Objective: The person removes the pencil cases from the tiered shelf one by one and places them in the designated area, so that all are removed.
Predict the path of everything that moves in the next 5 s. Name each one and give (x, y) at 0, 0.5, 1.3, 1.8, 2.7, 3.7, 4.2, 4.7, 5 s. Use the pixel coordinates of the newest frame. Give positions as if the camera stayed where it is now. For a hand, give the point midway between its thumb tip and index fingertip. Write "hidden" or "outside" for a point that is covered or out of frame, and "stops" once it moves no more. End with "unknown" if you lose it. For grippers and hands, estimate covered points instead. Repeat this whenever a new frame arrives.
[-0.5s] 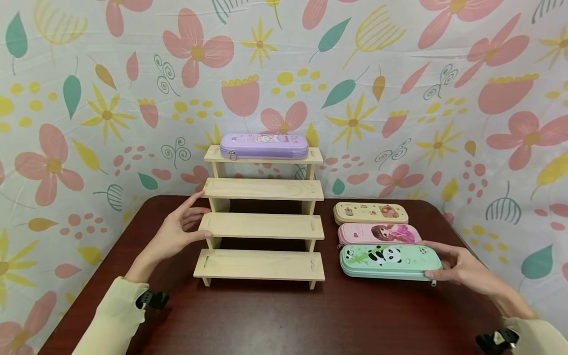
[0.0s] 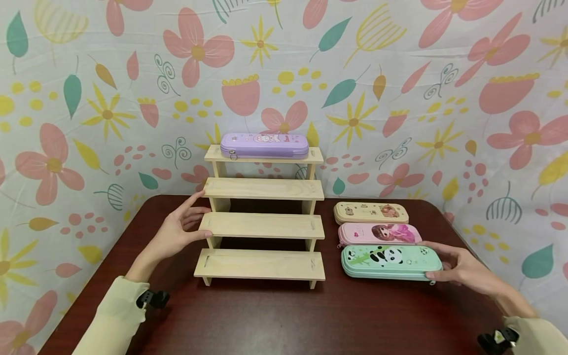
right hand: (430, 258) (428, 259) (428, 261) (429, 260) (427, 260) (420, 241) (398, 222) (365, 188) (344, 162)

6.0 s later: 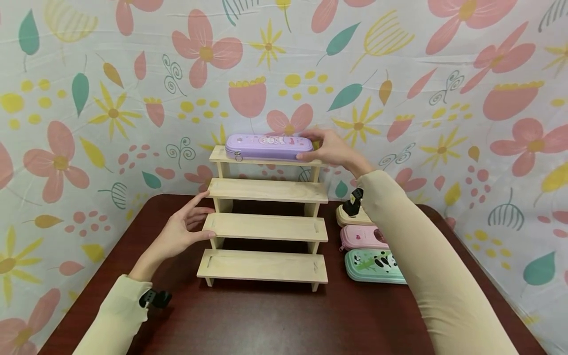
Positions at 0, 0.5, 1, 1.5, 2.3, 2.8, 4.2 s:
purple cartoon pencil case: (269, 147) (273, 148) (275, 149) (287, 155) (311, 182) (324, 195) (395, 266)
right hand: (308, 146) (311, 149) (311, 150) (323, 157) (347, 178) (364, 192) (437, 267)

